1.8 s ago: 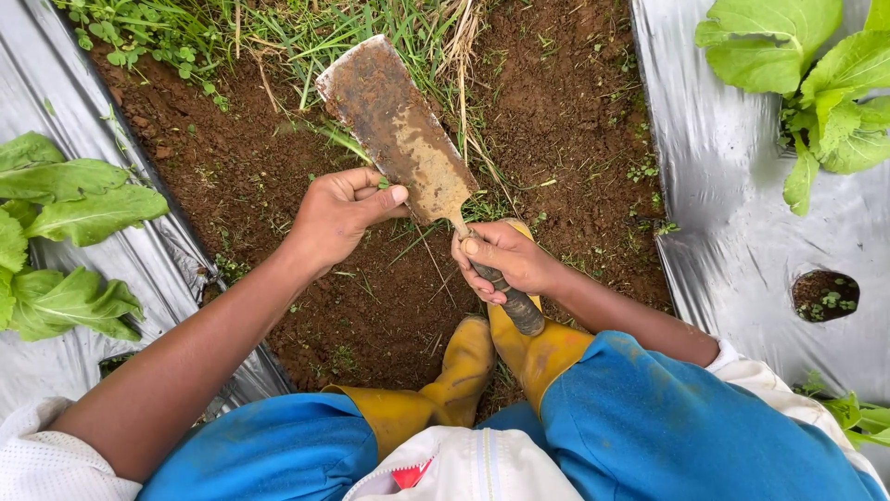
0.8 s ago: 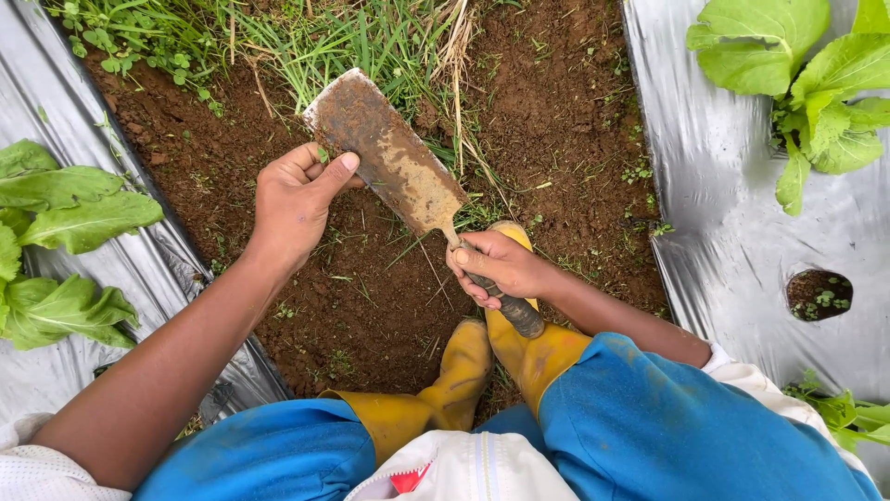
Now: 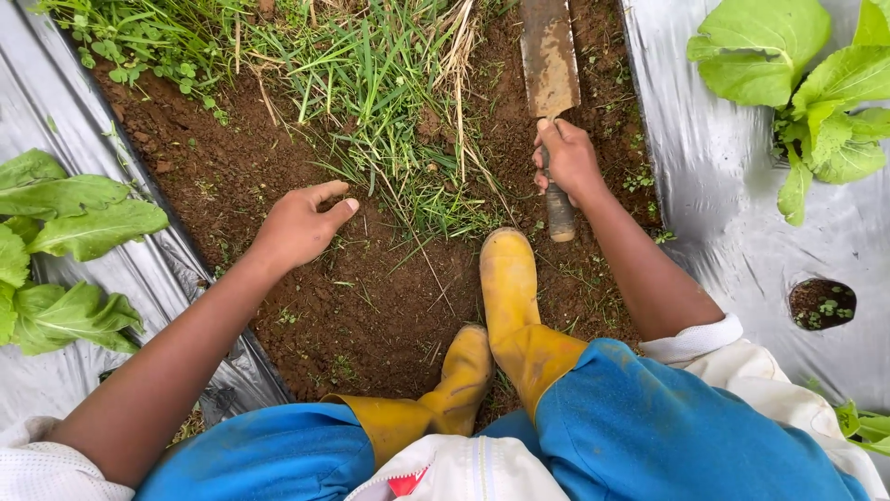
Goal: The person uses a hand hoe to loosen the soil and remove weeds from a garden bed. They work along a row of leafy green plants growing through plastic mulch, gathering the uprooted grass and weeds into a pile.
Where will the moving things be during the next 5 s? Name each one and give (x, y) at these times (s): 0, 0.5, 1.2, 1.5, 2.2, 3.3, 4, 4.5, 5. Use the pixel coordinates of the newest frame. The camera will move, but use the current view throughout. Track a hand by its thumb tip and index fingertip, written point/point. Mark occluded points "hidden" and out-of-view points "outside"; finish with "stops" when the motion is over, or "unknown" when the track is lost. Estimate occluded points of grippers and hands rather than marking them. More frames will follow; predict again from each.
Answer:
rusty broad-bladed hand hoe: (552, 86) (522, 88) (498, 144) (514, 153) outside outside outside outside outside
left hand: (352, 209)/(345, 191) (341, 207)/(335, 186) (312, 213)/(310, 181) (250, 212)/(246, 178) (216, 259)/(223, 235) (190, 242)/(207, 214) (205, 236)/(212, 218) stops
right hand: (550, 122)/(538, 143) (526, 134)/(517, 154) (518, 170)/(515, 193) (531, 186)/(542, 207) outside outside outside outside (514, 13)/(515, 37)

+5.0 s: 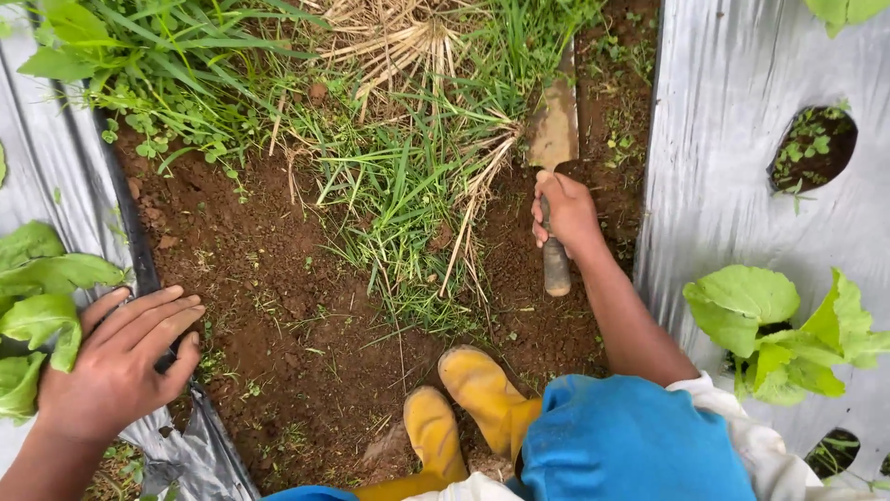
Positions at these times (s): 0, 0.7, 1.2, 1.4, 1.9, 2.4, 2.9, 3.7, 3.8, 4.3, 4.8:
rusty broad-bladed hand hoe: (555, 135) (590, 98) (598, 122) (610, 163) (615, 172) (600, 99) (572, 104) (521, 138) (504, 164) (517, 148) (504, 108)
right hand: (539, 176)/(533, 196) (564, 144)/(554, 166) (577, 168)/(566, 190) (578, 203)/(563, 217) (579, 207)/(565, 223) (572, 137)/(564, 155) (555, 142)/(547, 162) (509, 176)/(510, 202) (502, 203)/(507, 227) (505, 192)/(517, 214) (505, 154)/(510, 176)

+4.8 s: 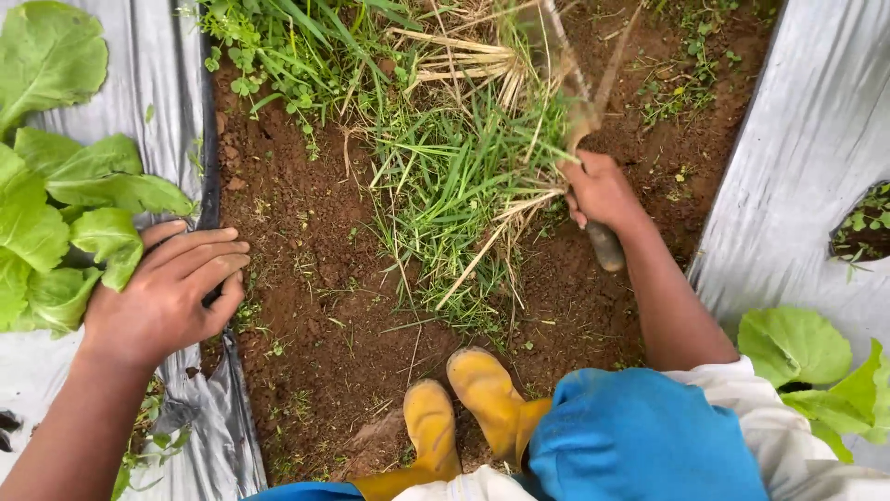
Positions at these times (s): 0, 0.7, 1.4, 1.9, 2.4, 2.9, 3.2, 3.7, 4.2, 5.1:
rusty broad-bladed hand hoe: (581, 114) (603, 27) (554, 106) (507, 180) (465, 246) (632, 159) (593, 163) (575, 187) (530, 164) (548, 227)
pile of uprooted grass, weeds and dry straw: (459, 167) (464, 168) (457, 180) (447, 207) (454, 238) (470, 251) (470, 251) (470, 251) (460, 246) (462, 288)
left hand: (236, 263)/(247, 267) (243, 264)/(249, 252) (305, 241)/(303, 206) (305, 234)/(300, 199) (309, 225)/(308, 198) (438, 261)/(422, 216) (421, 286)/(415, 242) (438, 288)/(412, 245) (434, 288)/(409, 249) (460, 275)/(367, 213)
right hand: (571, 160)/(570, 183) (592, 58)/(582, 95) (563, 119)/(574, 146) (520, 198)/(533, 208) (496, 300)/(508, 278) (627, 206)/(601, 216) (593, 208)/(580, 236) (582, 226)/(570, 250) (551, 206)/(541, 223) (562, 269)/(552, 291)

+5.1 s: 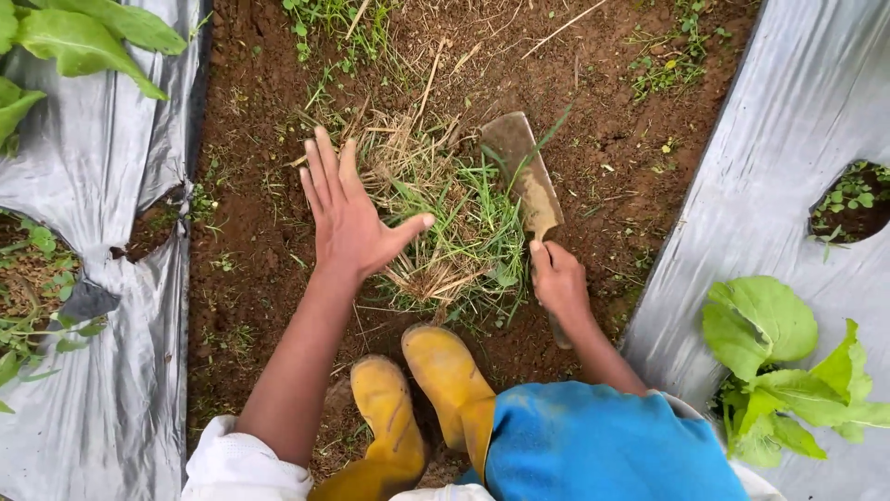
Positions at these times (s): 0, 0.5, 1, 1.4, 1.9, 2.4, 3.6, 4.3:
rusty broad-bladed hand hoe: (534, 199) (526, 250) (469, 324) (469, 317) (484, 285) (492, 270) stops
left hand: (437, 213)/(351, 134) (439, 207)/(371, 144) (445, 218)/(377, 161) (428, 207)/(354, 161) (436, 213)/(364, 163) stops
right hand: (543, 244)/(530, 267) (520, 291)/(503, 306) (478, 293)/(472, 307) (479, 289)/(475, 302) (486, 285)/(479, 294) (487, 286)/(501, 292) stops

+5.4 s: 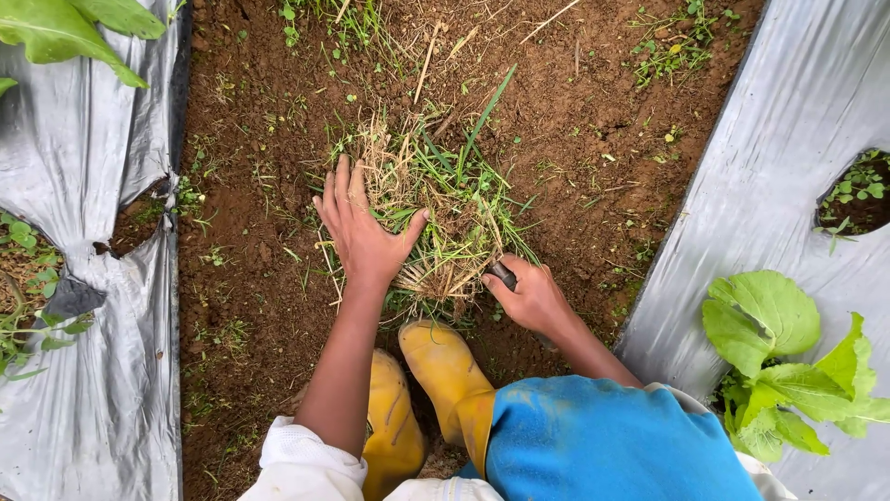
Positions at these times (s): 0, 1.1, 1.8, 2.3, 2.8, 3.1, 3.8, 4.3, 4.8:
rusty broad-bladed hand hoe: (492, 263) (497, 246) (505, 200) (498, 201) (493, 205) (498, 198) (503, 191) (571, 173) (558, 174)
pile of uprooted grass, weeds and dry straw: (423, 216) (423, 214) (414, 213) (408, 213) (408, 213) (407, 215) (401, 215) (412, 213) (411, 215)
left hand: (429, 208)/(357, 158) (423, 207)/(358, 161) (471, 222)/(439, 162) (504, 232)/(473, 167) (489, 219)/(442, 160) (467, 208)/(414, 154) (488, 227)/(454, 175) (475, 226)/(449, 189) (471, 230)/(447, 191)
right hand: (487, 280)/(501, 285) (494, 271)/(502, 277) (505, 265)/(503, 265) (504, 275)/(499, 268) (502, 276)/(497, 266) (508, 273)/(499, 265) (510, 268)/(501, 262) (556, 221)/(543, 225) (542, 222)/(531, 226)

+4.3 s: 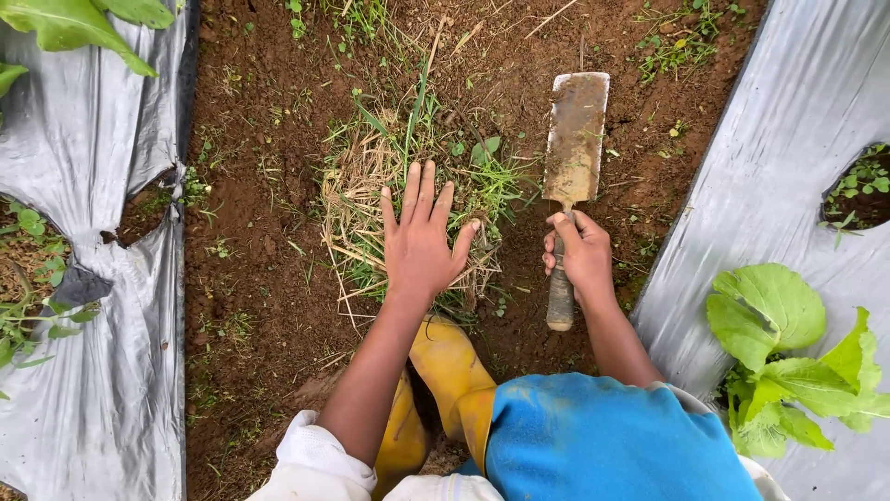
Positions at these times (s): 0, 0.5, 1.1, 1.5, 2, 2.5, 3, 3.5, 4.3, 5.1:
rusty broad-bladed hand hoe: (573, 170) (559, 171) (523, 184) (521, 182) (517, 168) (467, 259) (521, 83) (512, 97) (492, 93) (453, 72)
pile of uprooted grass, weeds and dry straw: (413, 209) (412, 211) (412, 211) (412, 211) (412, 208) (389, 259) (391, 247) stops
left hand: (476, 222)/(451, 185) (472, 226)/(449, 188) (471, 227)/(448, 187) (472, 227)/(447, 187) (475, 228)/(447, 189) (383, 168)/(341, 131) (381, 190)/(329, 149) (376, 185)/(322, 153) (370, 191)/(328, 157) (367, 190)/(331, 158)
right hand: (557, 218)/(545, 222) (544, 219)/(532, 223) (519, 235)/(510, 237) (520, 234)/(510, 233) (526, 213)/(510, 219) (470, 268)/(478, 276) (528, 136)/(519, 152) (519, 152)/(509, 170) (501, 143)/(494, 166) (473, 113)/(466, 137)

